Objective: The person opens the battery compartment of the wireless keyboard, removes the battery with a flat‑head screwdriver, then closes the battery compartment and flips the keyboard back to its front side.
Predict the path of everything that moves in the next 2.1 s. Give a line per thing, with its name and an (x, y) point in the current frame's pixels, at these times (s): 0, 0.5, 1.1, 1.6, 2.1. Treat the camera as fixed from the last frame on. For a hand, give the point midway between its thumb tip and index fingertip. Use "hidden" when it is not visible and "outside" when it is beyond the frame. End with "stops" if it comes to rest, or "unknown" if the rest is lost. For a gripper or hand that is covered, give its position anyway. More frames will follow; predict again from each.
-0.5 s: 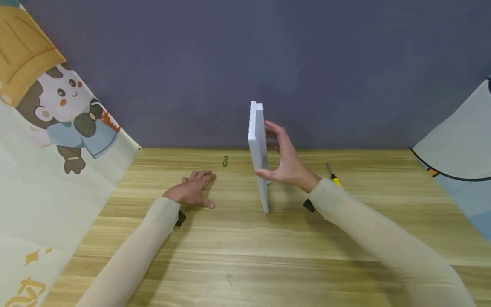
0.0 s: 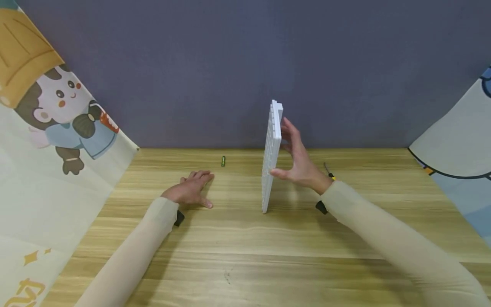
white wireless keyboard: (271, 156) (277, 157) (283, 159) (278, 163) (276, 167)
left hand: (215, 191) (215, 191) (231, 193) (240, 189) (239, 191)
right hand: (279, 143) (293, 131) (303, 133) (305, 142) (309, 149)

